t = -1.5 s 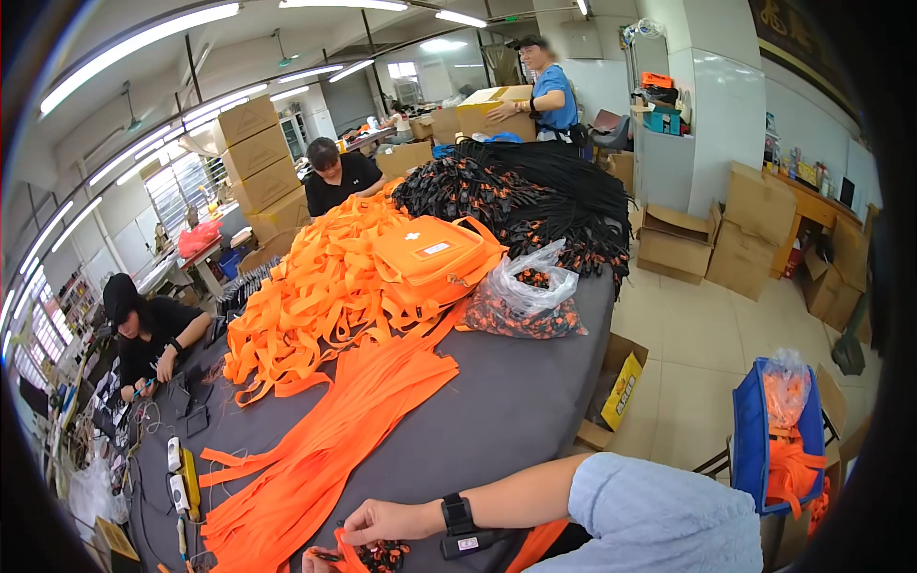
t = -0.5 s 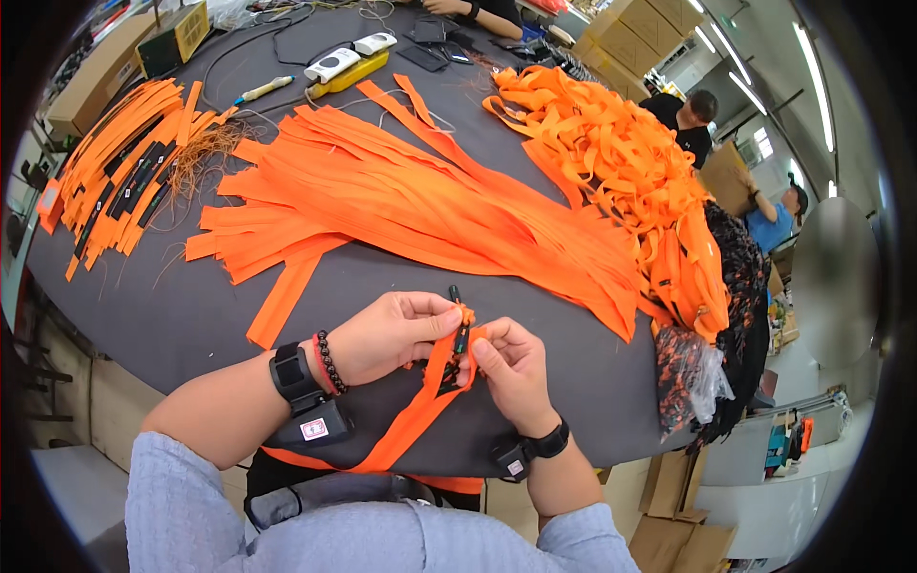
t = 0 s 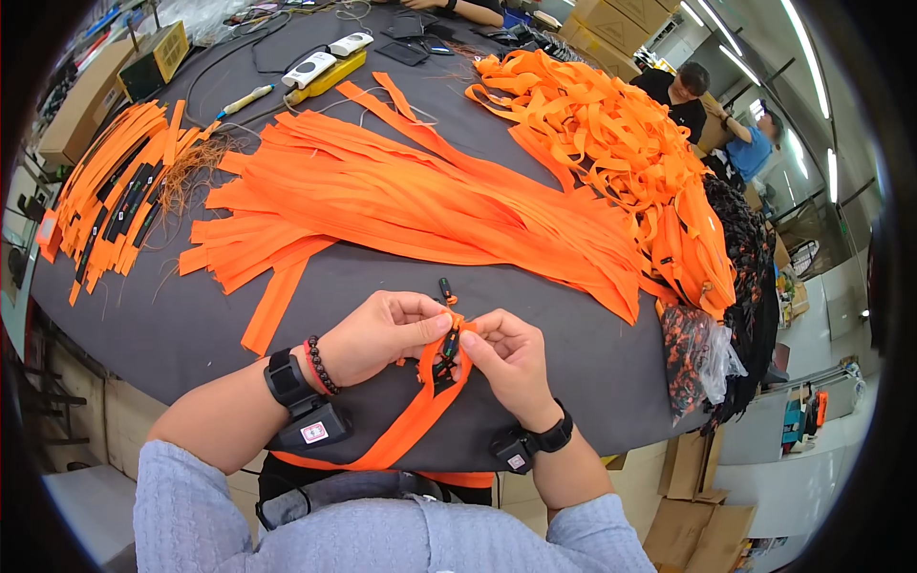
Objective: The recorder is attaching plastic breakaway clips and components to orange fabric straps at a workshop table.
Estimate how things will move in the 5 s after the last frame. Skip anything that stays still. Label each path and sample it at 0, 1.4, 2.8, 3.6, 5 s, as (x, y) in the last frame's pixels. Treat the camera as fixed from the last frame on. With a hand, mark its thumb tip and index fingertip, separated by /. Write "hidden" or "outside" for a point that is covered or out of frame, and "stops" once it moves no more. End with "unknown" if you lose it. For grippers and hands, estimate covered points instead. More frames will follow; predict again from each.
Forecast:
orange zipper tape: (415, 418) (404, 414) (404, 421) (398, 427) hidden
left hand: (443, 319)/(452, 328) (445, 322)/(457, 319) (437, 333)/(449, 328) (441, 332)/(442, 328) (365, 264)/(377, 246)
right hand: (466, 339)/(463, 335) (464, 334)/(460, 310) (456, 340)/(453, 324) (461, 334)/(454, 331) (435, 422)/(391, 397)

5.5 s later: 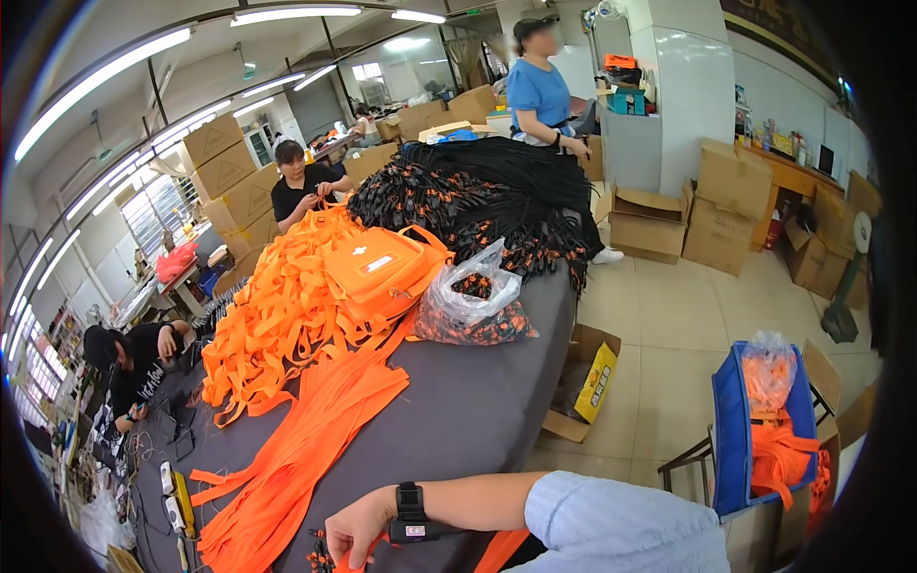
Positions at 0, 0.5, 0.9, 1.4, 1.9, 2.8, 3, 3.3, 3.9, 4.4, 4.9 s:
orange zipper tape: (348, 563) (336, 550) hidden hidden hidden outside outside outside outside stops
orange zipper slider with black pull: hidden hidden hidden hidden hidden (364, 534) (368, 530) (342, 521) (321, 537) stops
left hand: outside outside outside/(306, 568) (302, 554)/(297, 549) (300, 559)/(300, 555) (300, 551)/(303, 548) (290, 548)/(294, 544) (302, 547)/(303, 543) (329, 550)/(324, 541) stops
right hand: (356, 572)/outside (336, 556)/(333, 551) outside (302, 555)/(301, 549) (308, 566)/(310, 560) (343, 526)/(341, 519) (375, 533)/(365, 524) (351, 523)/(344, 517) (328, 546)/(322, 531) stops

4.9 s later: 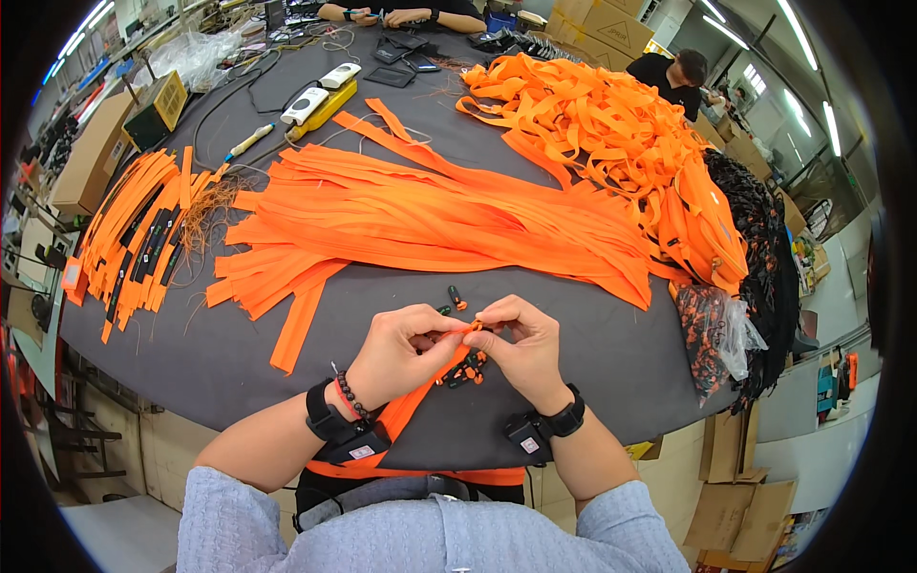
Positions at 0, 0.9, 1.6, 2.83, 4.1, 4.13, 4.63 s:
orange zipper tape: (403, 410) (402, 405) (430, 422) (422, 422) (419, 425) stops
orange zipper slider with black pull: (477, 325) (465, 334) (448, 321) (458, 343) (453, 343) stops
left hand: (454, 339)/(463, 331) (454, 333)/(462, 327) (426, 308)/(444, 310) (450, 331)/(459, 329) (444, 326)/(456, 325) stops
right hand: (469, 340)/(479, 322) (476, 335)/(475, 321) (518, 317)/(506, 322) (475, 339)/(473, 325) (466, 343)/(460, 316) (466, 343)/(459, 316) (463, 346)/(453, 319)

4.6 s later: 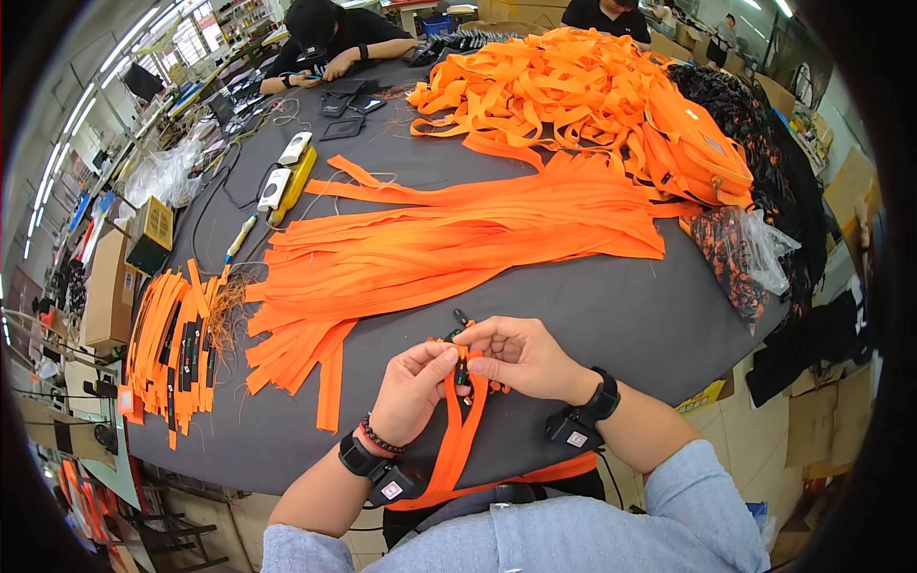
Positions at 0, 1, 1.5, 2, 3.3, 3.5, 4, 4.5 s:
orange zipper tape: (453, 451) (452, 458) (449, 455) (449, 455) (450, 455) (449, 455) (450, 455) (450, 429)
left hand: (447, 352)/(462, 352) (455, 358)/(470, 359) (458, 362)/(469, 355) (451, 362)/(463, 352) (451, 361)/(461, 348) (452, 361)/(461, 347) (453, 364)/(461, 351) (466, 355)/(471, 343)
right hand: (475, 366)/(458, 343) (478, 372)/(461, 346) (478, 367)/(465, 350) (477, 362)/(463, 345) (475, 361)/(461, 345) (473, 360)/(460, 345) (472, 356)/(461, 351) (480, 347)/(473, 341)

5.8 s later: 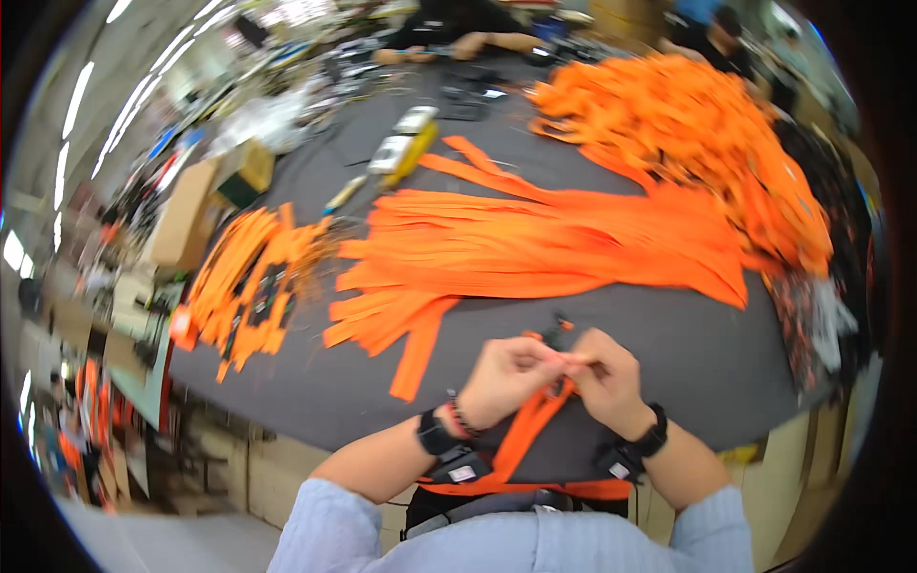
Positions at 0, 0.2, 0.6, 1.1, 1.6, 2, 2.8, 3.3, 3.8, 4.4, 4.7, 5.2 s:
orange zipper tape: (521, 433) (516, 437) (514, 440) (522, 447) (529, 442) (552, 422) (585, 399) (513, 394) (423, 399) (454, 427) (564, 460) (557, 449)
orange zipper slider with black pull: hidden hidden hidden hidden hidden hidden hidden hidden (307, 416) (397, 466) (405, 477) (421, 496)
orange zipper slider with black pull: (559, 381) (555, 372) (554, 377) (559, 390) (563, 399) (566, 405) (552, 436) (521, 413) (488, 386) (526, 397) (534, 420) (549, 461)
left hand: (559, 359)/(564, 363) (550, 359)/(553, 354) (553, 366)/(551, 359) (559, 372)/(557, 372) (572, 404)/(569, 398) (573, 390)/(575, 382) (568, 417)/(565, 426) (442, 343)/(440, 310) (268, 426)/(273, 406) (375, 490)/(390, 500) (542, 476)/(549, 438) (517, 483)/(510, 504)
right hand: (568, 364)/(567, 360) (582, 351)/(570, 343) (570, 364)/(569, 363) (566, 367)/(563, 370) (590, 349)/(585, 353) (622, 315)/(603, 318) (687, 268)/(675, 273) (558, 452)/(523, 436) (596, 367)/(585, 369) (608, 374)/(606, 381) (618, 422)/(611, 421) (667, 372)/(661, 381)

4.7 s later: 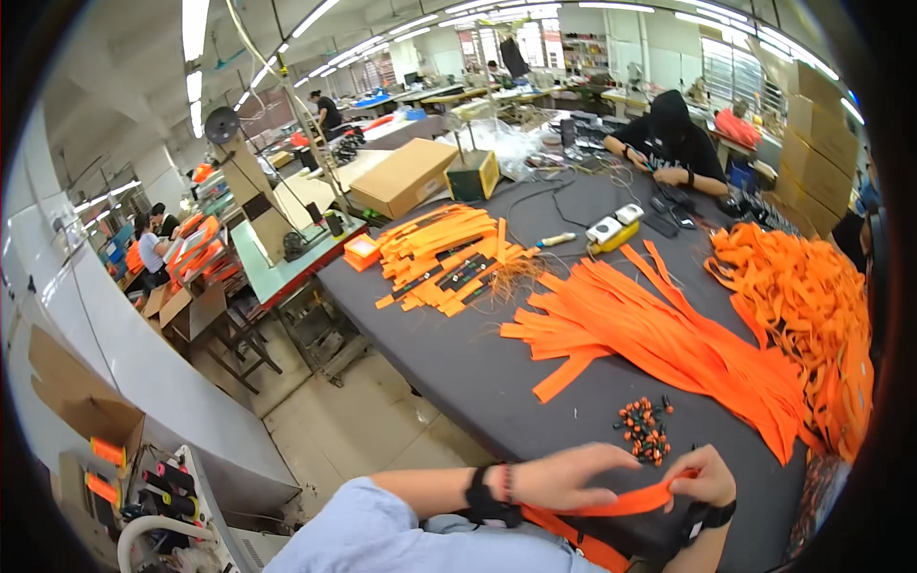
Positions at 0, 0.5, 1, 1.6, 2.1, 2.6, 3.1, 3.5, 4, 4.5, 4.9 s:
orange zipper tape: (616, 503) (617, 490) (582, 524) (544, 529) stops
orange zipper slider with black pull: (502, 455) (507, 473) (513, 493) (523, 515) (523, 515) (523, 515) (523, 515) hidden hidden hidden hidden
orange zipper slider with black pull: (613, 462) (609, 494) (603, 530) (574, 537) (574, 537) (574, 537) (574, 537) (574, 537) hidden hidden hidden
orange zipper tape: hidden hidden hidden hidden hidden hidden (687, 385) (713, 407) (654, 378) (630, 469) (626, 443)
left hand: (610, 491)/(629, 465) (587, 492)/(566, 512) (453, 472)/(451, 471) (478, 467)/(480, 469) (477, 483)/(481, 489) (449, 471)/(451, 468) (608, 435)/(616, 446) (704, 404)/(715, 389) (521, 293)/(502, 292) (541, 435)/(556, 423) (653, 423)/(663, 413)
right hand: (671, 484)/(666, 483) (720, 455)/(712, 465) (738, 553)/(734, 556) outside outside (744, 497)/(738, 491) (714, 409)/(721, 404) (723, 421)/(722, 419) (717, 426)/(715, 418) (659, 451)/(656, 449) (660, 420)/(656, 417)

